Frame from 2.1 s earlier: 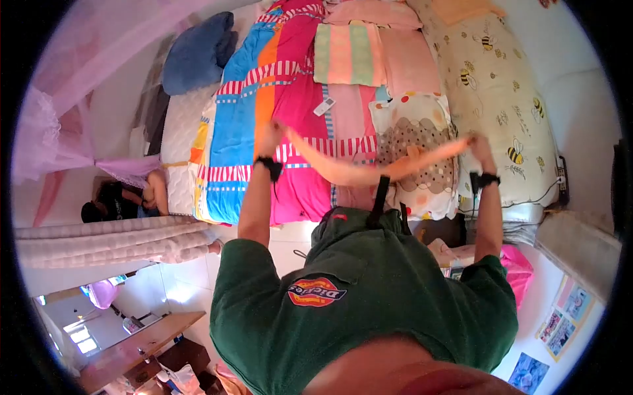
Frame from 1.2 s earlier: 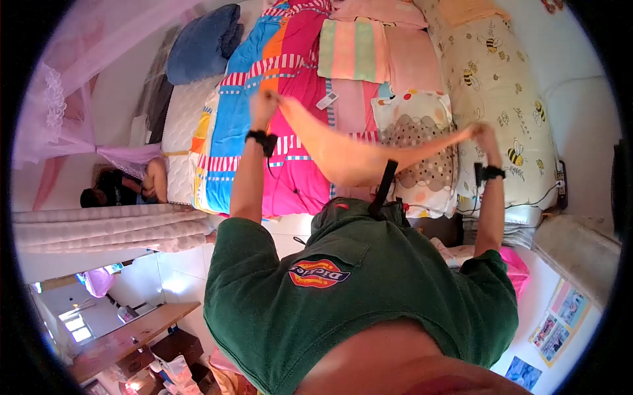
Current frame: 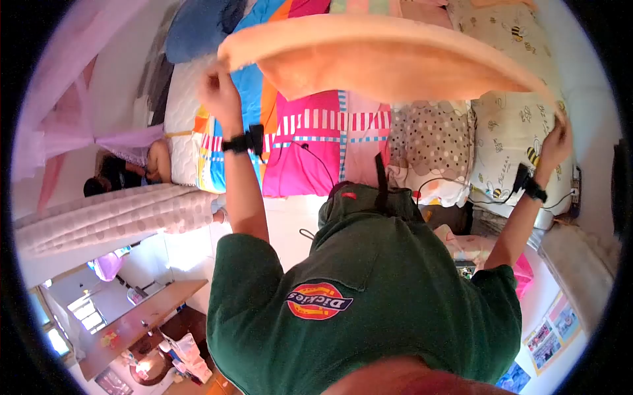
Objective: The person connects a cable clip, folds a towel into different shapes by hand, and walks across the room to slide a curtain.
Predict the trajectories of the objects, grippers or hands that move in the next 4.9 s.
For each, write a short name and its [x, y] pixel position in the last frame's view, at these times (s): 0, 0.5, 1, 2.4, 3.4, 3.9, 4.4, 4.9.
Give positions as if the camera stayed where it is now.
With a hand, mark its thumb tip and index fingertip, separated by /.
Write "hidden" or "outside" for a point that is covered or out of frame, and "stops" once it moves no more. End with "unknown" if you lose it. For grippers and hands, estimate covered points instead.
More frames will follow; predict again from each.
orange towel: [386, 57] [392, 169] [416, 55] [392, 124] [387, 113] [384, 158] [414, 75] [379, 167]
left hand: [226, 67]/[230, 66] [291, 128]/[286, 128] [254, 75]/[252, 72] [292, 163]/[289, 162] [276, 125]/[274, 124] [291, 151]/[287, 151] [254, 70]/[254, 67] [301, 187]/[297, 187]
right hand: [550, 119]/[549, 108] [484, 170]/[480, 164] [548, 151]/[546, 144] [475, 187]/[473, 181] [496, 160]/[494, 155] [468, 177]/[468, 172] [543, 131]/[543, 120] [429, 223]/[431, 224]

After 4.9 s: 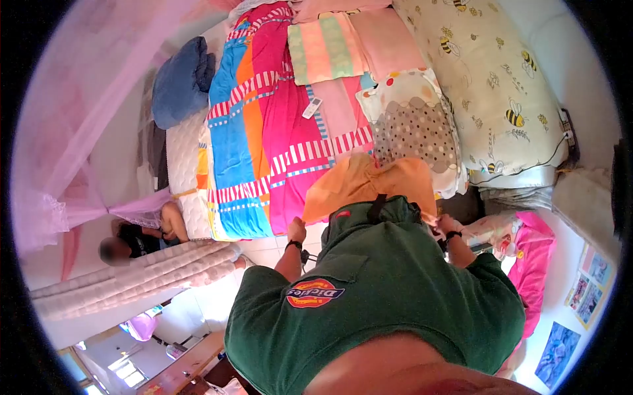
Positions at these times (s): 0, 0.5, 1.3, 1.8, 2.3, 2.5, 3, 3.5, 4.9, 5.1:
orange towel: [371, 181] [371, 117] [387, 161] [367, 106] [378, 170] [364, 141] [369, 148] [366, 141] [382, 143] [371, 177]
left hand: [303, 219]/[300, 219] [236, 110]/[238, 108] [287, 154]/[284, 152] [275, 158]/[274, 158] [286, 159]/[287, 158] [251, 114]/[251, 112] [293, 200]/[291, 201] [252, 115]/[253, 112] [290, 182]/[289, 181] [273, 149]/[272, 150]
right hand: [435, 219]/[438, 219] [501, 98]/[496, 89] [463, 150]/[459, 144] [487, 147]/[484, 139] [456, 161]/[452, 158] [482, 108]/[480, 104] [454, 188]/[452, 191] [488, 102]/[484, 100] [470, 167]/[469, 166] [473, 137]/[473, 136]

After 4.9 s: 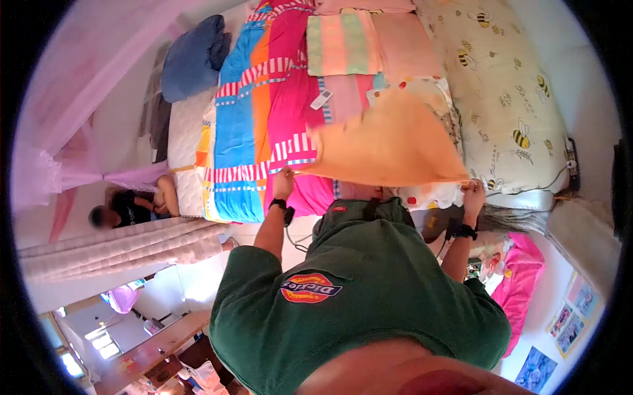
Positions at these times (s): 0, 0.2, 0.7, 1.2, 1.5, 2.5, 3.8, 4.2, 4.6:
orange towel: [388, 143] [372, 174] [368, 80] [365, 146] [383, 97] [364, 118] [400, 121] [478, 90] [519, 84]
left hand: [290, 169]/[289, 169] [277, 134]/[276, 135] [259, 125]/[257, 123] [260, 114]/[260, 114] [229, 104]/[228, 101] [226, 102]/[227, 100] [304, 5]/[307, 4] outside outside
right hand: [471, 180]/[470, 178] [478, 151]/[478, 149] [501, 137]/[499, 136] [500, 118]/[500, 118] [525, 116]/[523, 114] [516, 116]/[512, 113] [520, 197]/[516, 199] [548, 176]/[544, 181] [574, 159]/[569, 161]

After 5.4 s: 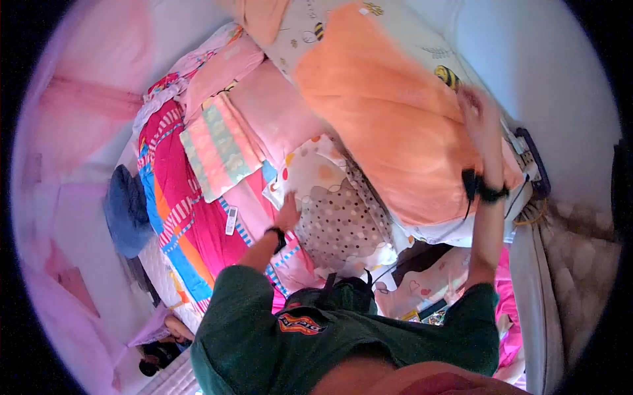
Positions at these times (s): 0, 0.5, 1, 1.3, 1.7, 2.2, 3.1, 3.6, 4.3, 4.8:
orange towel: [396, 123] [380, 117] [383, 123] [394, 123] stops
left hand: [299, 211]/[292, 191] [271, 316]/[259, 310] [270, 323]/[262, 320] [264, 295]/[260, 292] [264, 273]/[261, 266] [255, 296]/[254, 291] [252, 307]/[252, 305] [250, 317]/[252, 319] [248, 304]/[249, 304] [247, 312]/[250, 312]
right hand: [459, 94]/[458, 87] [360, 11]/[370, 6] [350, 3]/outside [375, 112]/[374, 98] [352, 243]/[349, 237] [343, 244]/[343, 240] [297, 299]/[300, 294] [344, 301]/[344, 300] [315, 294]/[317, 292] [330, 277]/[330, 278]

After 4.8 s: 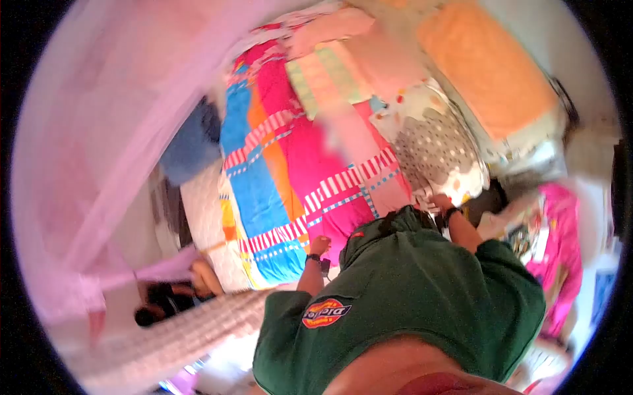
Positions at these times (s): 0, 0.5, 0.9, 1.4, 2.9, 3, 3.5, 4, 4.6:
left hand: [329, 238]/[331, 239] [330, 228]/[332, 228] [335, 214]/[338, 214] [369, 215]/[371, 217] [402, 284]/[404, 279] [399, 283]/[401, 276] [315, 282]/[312, 281] [353, 232]/[354, 231] [333, 246]/[331, 246]
right hand: [429, 198]/[427, 201] [412, 194]/[414, 198] [444, 201]/[442, 200] [437, 290]/[434, 289] [402, 343]/[400, 342] [409, 342]/[407, 338] [439, 298]/[436, 296] [432, 289]/[429, 287] [440, 263]/[437, 262]

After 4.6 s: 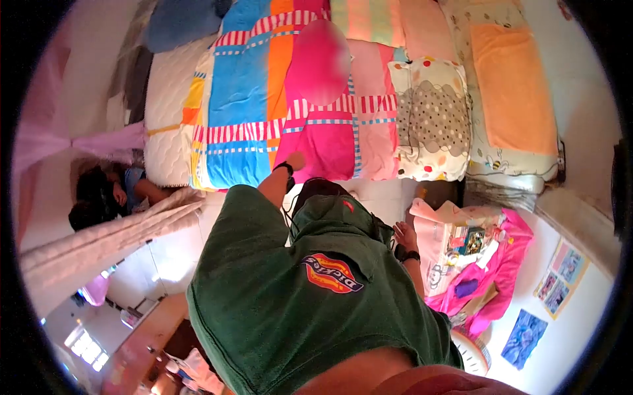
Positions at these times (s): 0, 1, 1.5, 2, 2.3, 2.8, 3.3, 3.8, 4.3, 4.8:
left hand: [303, 163]/[300, 163] [285, 268]/[285, 267] [285, 268]/[286, 267] [348, 218]/[348, 215] [397, 258]/[396, 255] [341, 246]/[339, 244] [333, 277]/[330, 276] [307, 317]/[309, 315] [269, 344]/[270, 342] [232, 323]/[233, 320]
right hand: [404, 223]/[400, 222] [386, 224]/[382, 223] [389, 274]/[386, 271] [373, 316]/[372, 313] [323, 329]/[321, 326] [290, 328]/[290, 324] [262, 332]/[263, 328] [230, 314]/[232, 312] [200, 303]/[202, 299] [104, 271]/[97, 249]

